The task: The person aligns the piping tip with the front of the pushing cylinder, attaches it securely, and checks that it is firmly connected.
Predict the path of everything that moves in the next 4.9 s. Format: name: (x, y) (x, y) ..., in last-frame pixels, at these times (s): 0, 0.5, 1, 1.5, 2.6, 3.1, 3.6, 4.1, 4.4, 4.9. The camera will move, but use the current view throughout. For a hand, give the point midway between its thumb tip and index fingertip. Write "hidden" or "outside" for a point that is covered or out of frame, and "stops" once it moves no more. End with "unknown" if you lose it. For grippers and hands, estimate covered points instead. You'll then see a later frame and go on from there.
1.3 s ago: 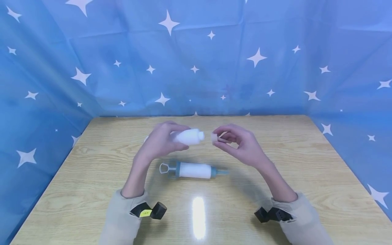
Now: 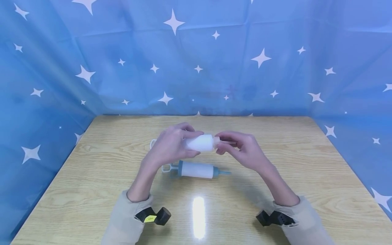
white and pink icing syringe cylinder: (195, 143) (194, 142) (195, 144) (197, 143) (198, 144) (200, 145) (199, 146) (201, 143) (204, 140) (199, 143)
pink piping tip: (220, 142) (219, 140) (220, 141) (222, 141) (223, 142) (223, 144) (223, 146) (225, 142) (229, 141) (221, 143)
left hand: (206, 144) (205, 143) (205, 145) (207, 144) (209, 146) (210, 147) (209, 148) (212, 145) (201, 142) (194, 144)
right hand: (221, 143) (220, 142) (221, 144) (222, 140) (223, 143) (224, 145) (221, 149) (224, 146) (228, 143) (233, 145)

